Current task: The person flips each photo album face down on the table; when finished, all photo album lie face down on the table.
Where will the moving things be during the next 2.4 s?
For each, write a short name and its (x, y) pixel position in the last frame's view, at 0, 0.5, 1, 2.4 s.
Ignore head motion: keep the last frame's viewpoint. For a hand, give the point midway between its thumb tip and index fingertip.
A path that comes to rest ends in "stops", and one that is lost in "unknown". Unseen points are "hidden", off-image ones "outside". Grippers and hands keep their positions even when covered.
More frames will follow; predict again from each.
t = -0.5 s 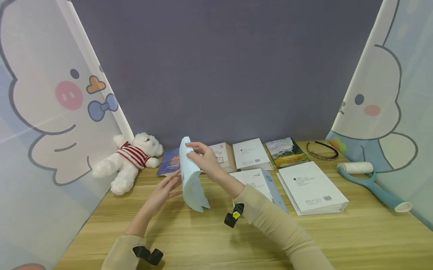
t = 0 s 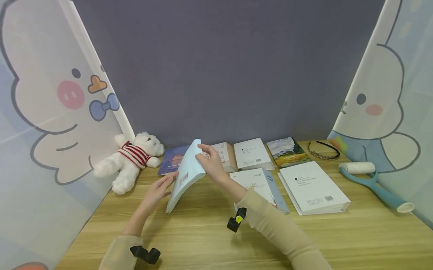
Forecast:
light blue photo album: (187, 174) (189, 185) (190, 191) (189, 195)
left hand: (172, 177) (172, 186) (174, 189) (172, 198)
right hand: (195, 151) (206, 162) (212, 178) (212, 193)

